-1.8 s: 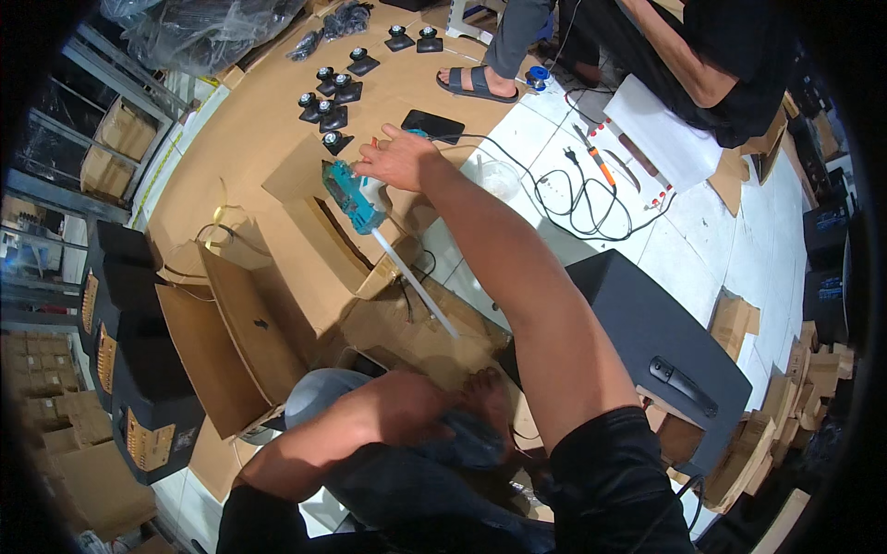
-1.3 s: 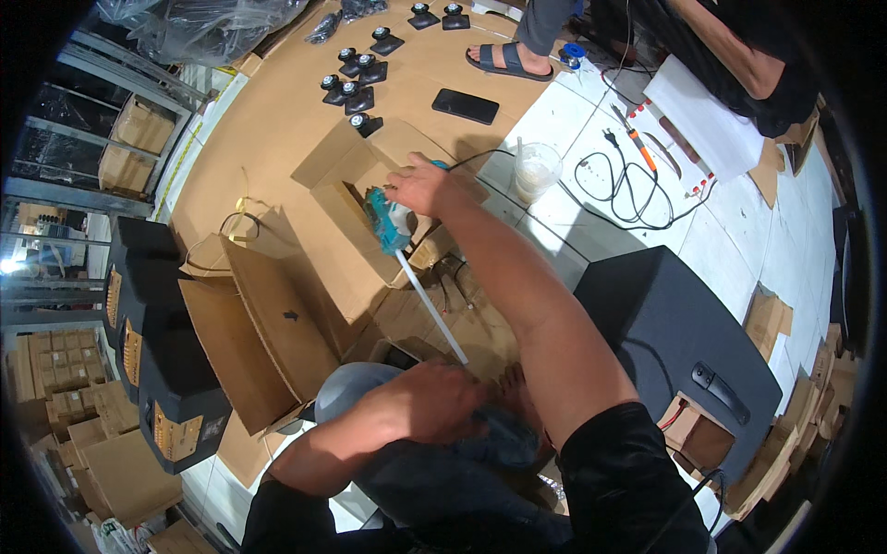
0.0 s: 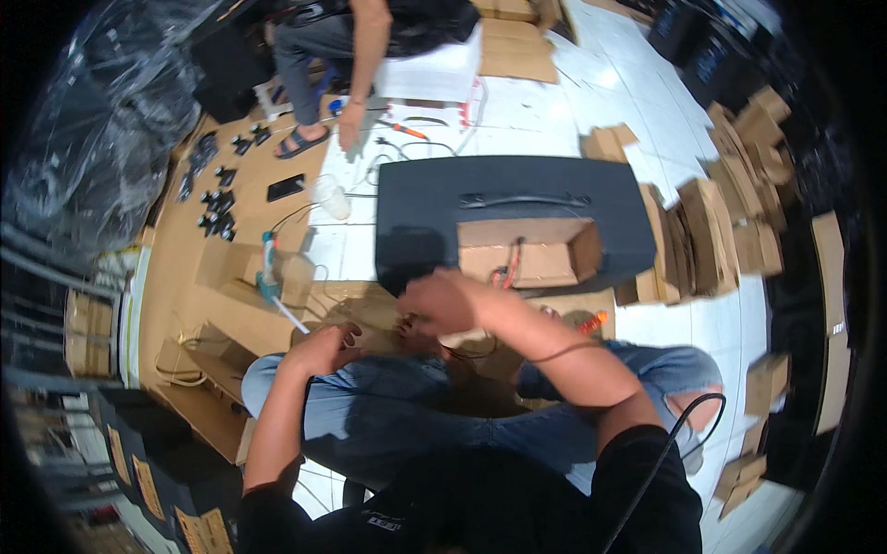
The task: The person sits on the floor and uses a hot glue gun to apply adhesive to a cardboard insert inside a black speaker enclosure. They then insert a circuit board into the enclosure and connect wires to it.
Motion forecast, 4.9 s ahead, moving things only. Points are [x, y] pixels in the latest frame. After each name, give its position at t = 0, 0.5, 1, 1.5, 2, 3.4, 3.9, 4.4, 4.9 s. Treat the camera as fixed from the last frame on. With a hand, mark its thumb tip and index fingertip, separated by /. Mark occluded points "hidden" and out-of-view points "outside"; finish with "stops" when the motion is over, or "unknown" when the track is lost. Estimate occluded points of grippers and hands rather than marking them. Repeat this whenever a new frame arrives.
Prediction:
red and black cable with yellow connector: [507, 274] [507, 274] [502, 315] [441, 281] [435, 318] [492, 339] [501, 346] [480, 356] [475, 354]
left hand: [363, 353]/[357, 335] [448, 326]/[443, 304] [511, 337]/[511, 334] [432, 292]/[430, 265] [424, 337]/[430, 312] [496, 338]/[505, 344] [491, 334]/[495, 334] [380, 379]/[368, 356] [409, 350]/[379, 309]
right hand: [422, 322]/[410, 305] [596, 199]/[612, 188] [590, 201]/[603, 193] [593, 204]/[598, 188] [550, 214]/[551, 202] [509, 368]/[504, 369] [511, 381]/[510, 369] [505, 396]/[499, 380] [504, 389]/[498, 371]

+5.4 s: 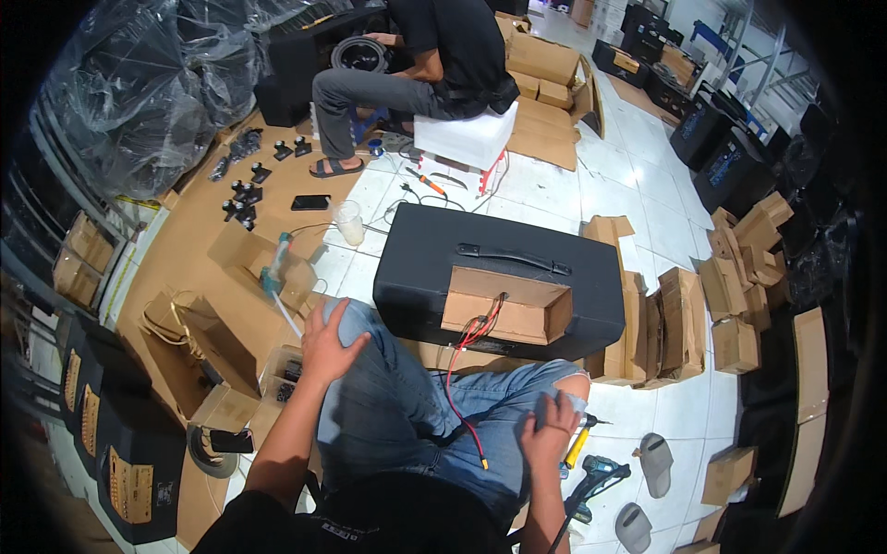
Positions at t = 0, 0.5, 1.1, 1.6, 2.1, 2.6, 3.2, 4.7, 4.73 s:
open cardboard box with yellow straps: [197, 360] [197, 360] [197, 360] [197, 360] [196, 364] [201, 348] [216, 354] stops
left hand: [365, 336]/[345, 300] [362, 331]/[345, 300] [371, 309]/[353, 298] [318, 326]/[306, 311] [211, 387]/[206, 381] [228, 381]/[226, 373] [340, 371]/[320, 336] [343, 332]/[334, 304] [344, 335]/[335, 307]
right hand: [527, 415]/[546, 396] [539, 392]/[568, 371] [571, 356]/[581, 352] [572, 355]/[577, 352] [576, 356]/[580, 351] [575, 358]/[582, 353] [562, 365]/[571, 364] [548, 378]/[572, 366] [547, 380]/[573, 368]

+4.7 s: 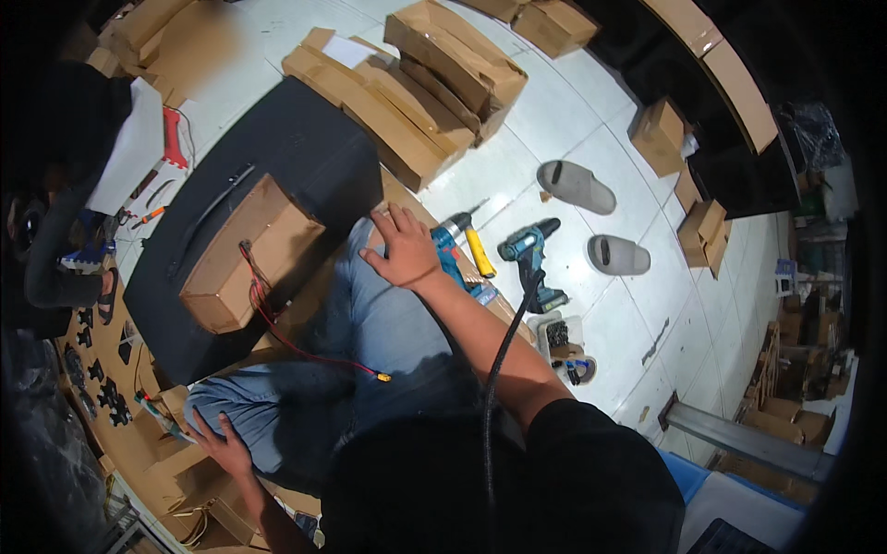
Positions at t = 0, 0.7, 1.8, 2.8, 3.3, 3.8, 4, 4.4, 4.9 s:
right hand: [366, 253]/[377, 213] [369, 250]/[379, 213] [410, 147]/[435, 141] [396, 149]/[397, 148] [420, 166]/[430, 157] [373, 136]/[394, 130] [361, 121]/[380, 125] [361, 103]/[379, 88] [385, 139]/[417, 108]

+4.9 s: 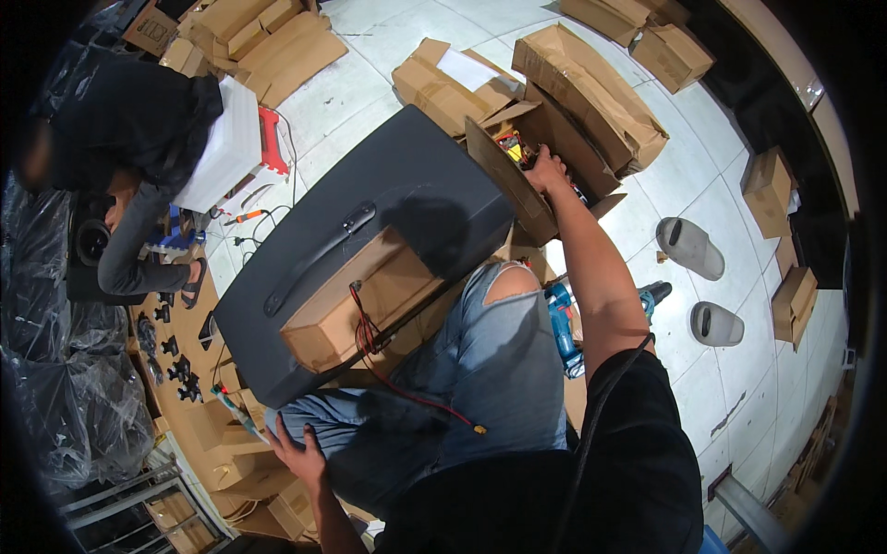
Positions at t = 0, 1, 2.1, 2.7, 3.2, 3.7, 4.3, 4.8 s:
long brown cardboard box: [543, 163] [544, 166] [592, 174] [623, 205] [502, 259] [524, 275] [528, 285] [548, 344]
amplifier circuit board with gold panel: [524, 155] [519, 166] [554, 196] hidden hidden hidden hidden [481, 470]
right hand: [510, 175]/[544, 144] [520, 196]/[526, 189] [573, 221]/[581, 216] [660, 425]/[670, 395] [489, 497]/[495, 476] [487, 496]/[492, 478] [472, 490]/[473, 473] [498, 509]/[500, 498]

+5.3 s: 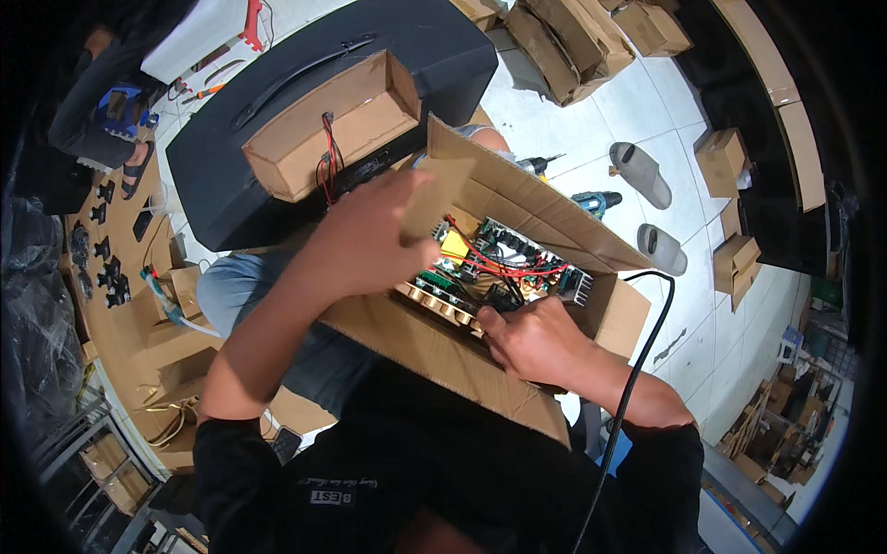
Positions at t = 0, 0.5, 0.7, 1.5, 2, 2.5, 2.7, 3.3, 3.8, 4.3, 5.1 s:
red and black cable with yellow connector: [330, 173] [330, 173] [330, 173] [330, 173] [330, 173] [330, 173] [330, 173] [330, 173] [330, 173] [330, 173] [297, 161]
long brown cardboard box: [485, 284] [472, 271] [424, 274] hidden outside stops
amplifier circuit board with gold panel: [492, 274] [478, 249] [570, 191] [540, 224] [517, 218] [364, 296] [360, 307] [360, 295] [382, 271] [432, 217] [418, 200]
left hand: [423, 250]/[421, 172] [345, 209]/[348, 207] [305, 222]/[309, 211] unknown
right hand: [501, 337]/[489, 313] [527, 350]/[543, 327] [590, 354]/[620, 296] [554, 301]/[568, 271] [524, 313]/[545, 299] [429, 345]/[423, 345] [422, 351]/[412, 350] [470, 230]/[474, 204] [457, 192]/[437, 192] [456, 154]/[434, 139] [434, 140]/[414, 129]

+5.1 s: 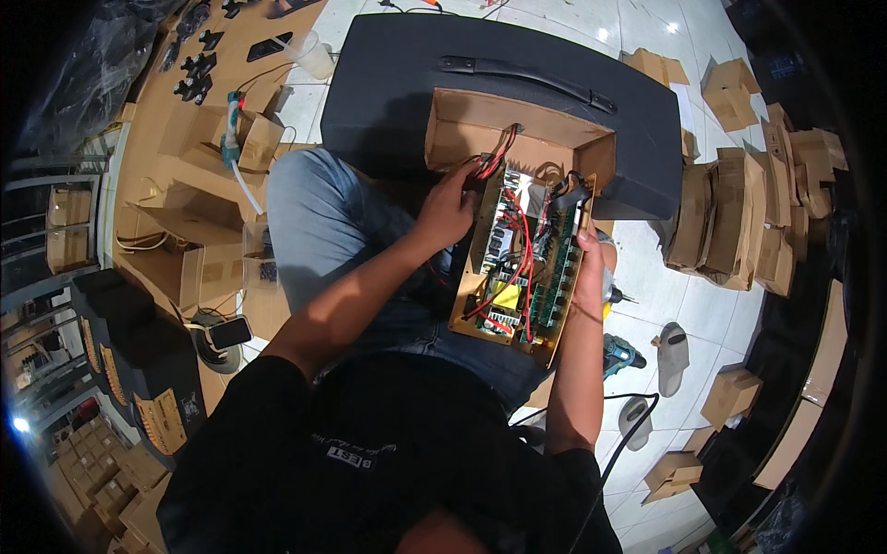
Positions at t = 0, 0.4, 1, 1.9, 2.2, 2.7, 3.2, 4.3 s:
red and black cable with yellow connector: [488, 166] [478, 184] [419, 223] [434, 215] [447, 219] [425, 224] [398, 224] [407, 267]
amplifier circuit board with gold panel: [524, 260] [531, 252] stops
left hand: [472, 195]/[478, 164] [480, 198]/[481, 182] [444, 206]/[447, 194] [463, 228]/[461, 195] [478, 213]/[468, 180] [436, 250]/[445, 226] [409, 244]/[419, 222] [462, 203]/[467, 207]
right hand: [579, 233]/[568, 203] [594, 217]/[571, 206] [581, 257]/[557, 235] [599, 246]/[564, 235] [599, 244]/[570, 229] [593, 246]/[567, 225] [597, 246]/[572, 224] [590, 253]/[589, 227]

